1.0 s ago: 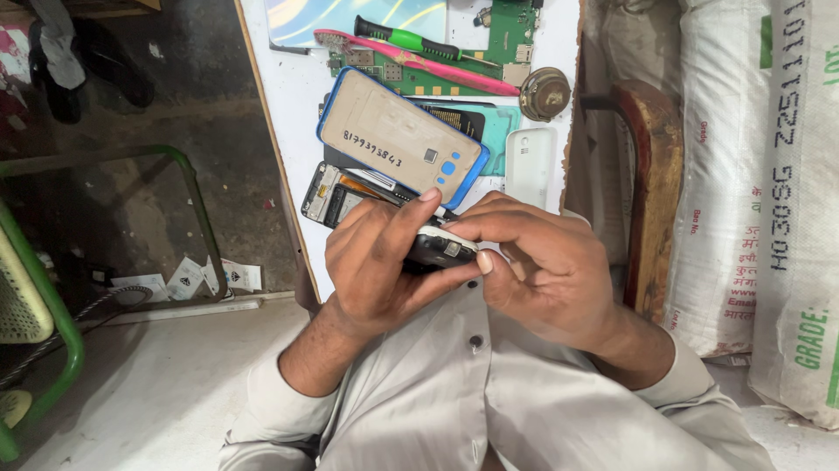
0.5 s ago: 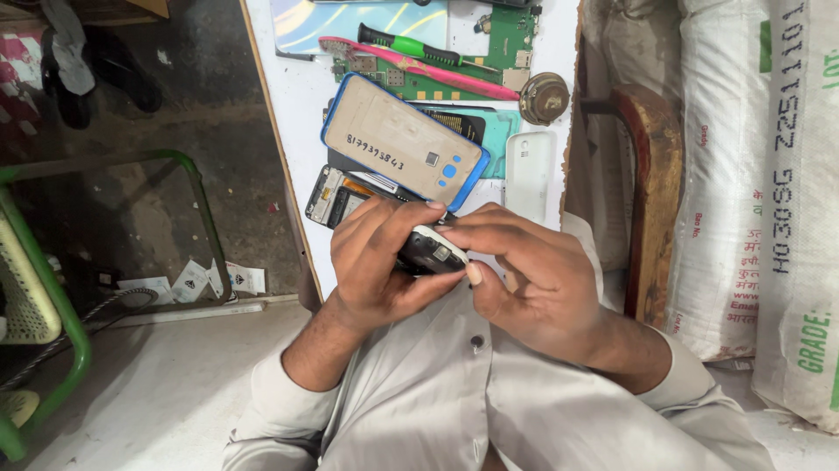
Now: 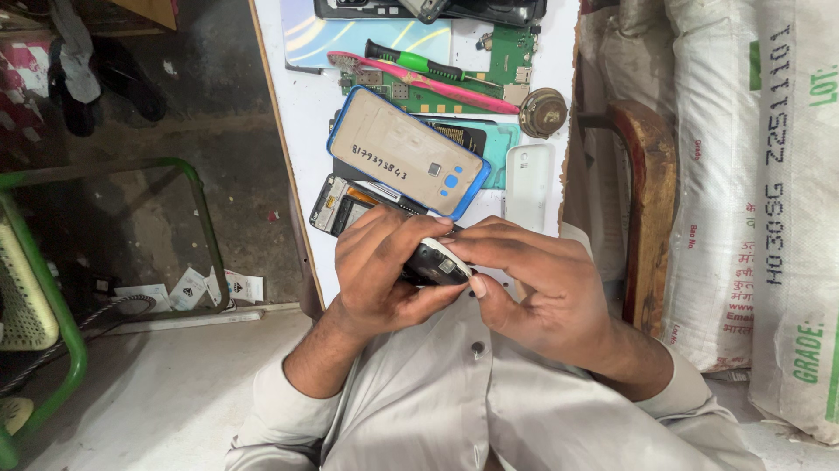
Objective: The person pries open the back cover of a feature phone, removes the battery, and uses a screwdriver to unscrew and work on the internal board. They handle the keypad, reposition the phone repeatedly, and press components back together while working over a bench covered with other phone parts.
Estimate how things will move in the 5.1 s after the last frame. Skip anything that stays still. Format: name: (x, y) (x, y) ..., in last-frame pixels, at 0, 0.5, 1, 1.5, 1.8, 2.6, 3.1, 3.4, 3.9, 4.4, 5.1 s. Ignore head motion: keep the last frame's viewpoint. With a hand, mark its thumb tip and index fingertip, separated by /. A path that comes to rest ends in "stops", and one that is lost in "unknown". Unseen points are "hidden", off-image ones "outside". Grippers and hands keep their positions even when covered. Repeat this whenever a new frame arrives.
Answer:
black and white feature phone: (435, 263) (447, 262) (447, 254) (448, 254) (455, 266) (463, 269) (443, 258) (456, 299) (473, 309) (480, 283) (494, 301)
left hand: (473, 280)/(440, 219) (481, 277)/(454, 219) (480, 272)/(454, 210) (482, 275)/(455, 208) (487, 282)/(461, 219) (499, 281)/(475, 218) (475, 294)/(468, 217) (465, 344)/(490, 266) (484, 356)/(516, 274) (501, 311)/(491, 205) (490, 331)/(527, 233)
right hand: (471, 279)/(455, 241) (484, 278)/(463, 243) (485, 265)/(461, 236) (490, 269)/(468, 234) (493, 275)/(476, 243) (501, 281)/(482, 246) (511, 284)/(498, 229) (492, 327)/(490, 266) (514, 345)/(512, 276) (531, 264)/(513, 248) (523, 291)/(507, 279)

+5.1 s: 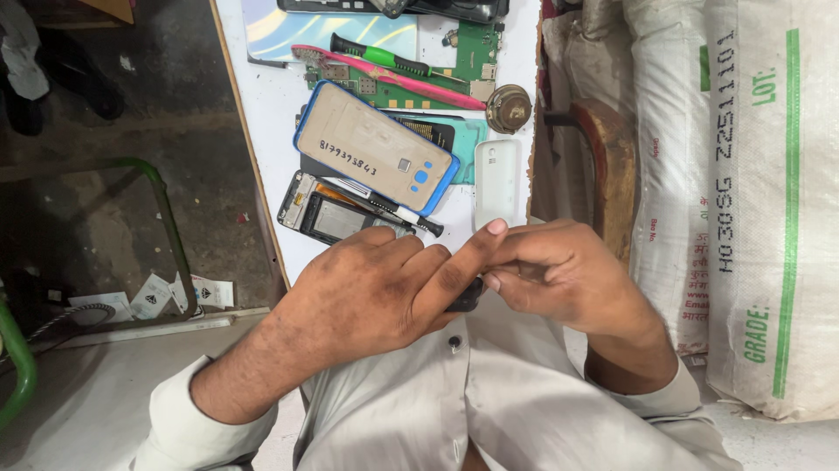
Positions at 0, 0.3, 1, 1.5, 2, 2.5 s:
black and white feature phone: (465, 294) (466, 295) (471, 304) (472, 301) (470, 296) (456, 273)
left hand: (462, 324)/(495, 225) (459, 326)/(495, 226) (444, 291)/(492, 244) (452, 290)/(495, 244) (461, 293)/(481, 253) (460, 304)/(466, 245)
right hand: (493, 283)/(478, 272) (494, 281)/(481, 272) (497, 292)/(473, 274) (498, 286)/(469, 267) (492, 282)/(460, 263) (484, 260)/(458, 242)

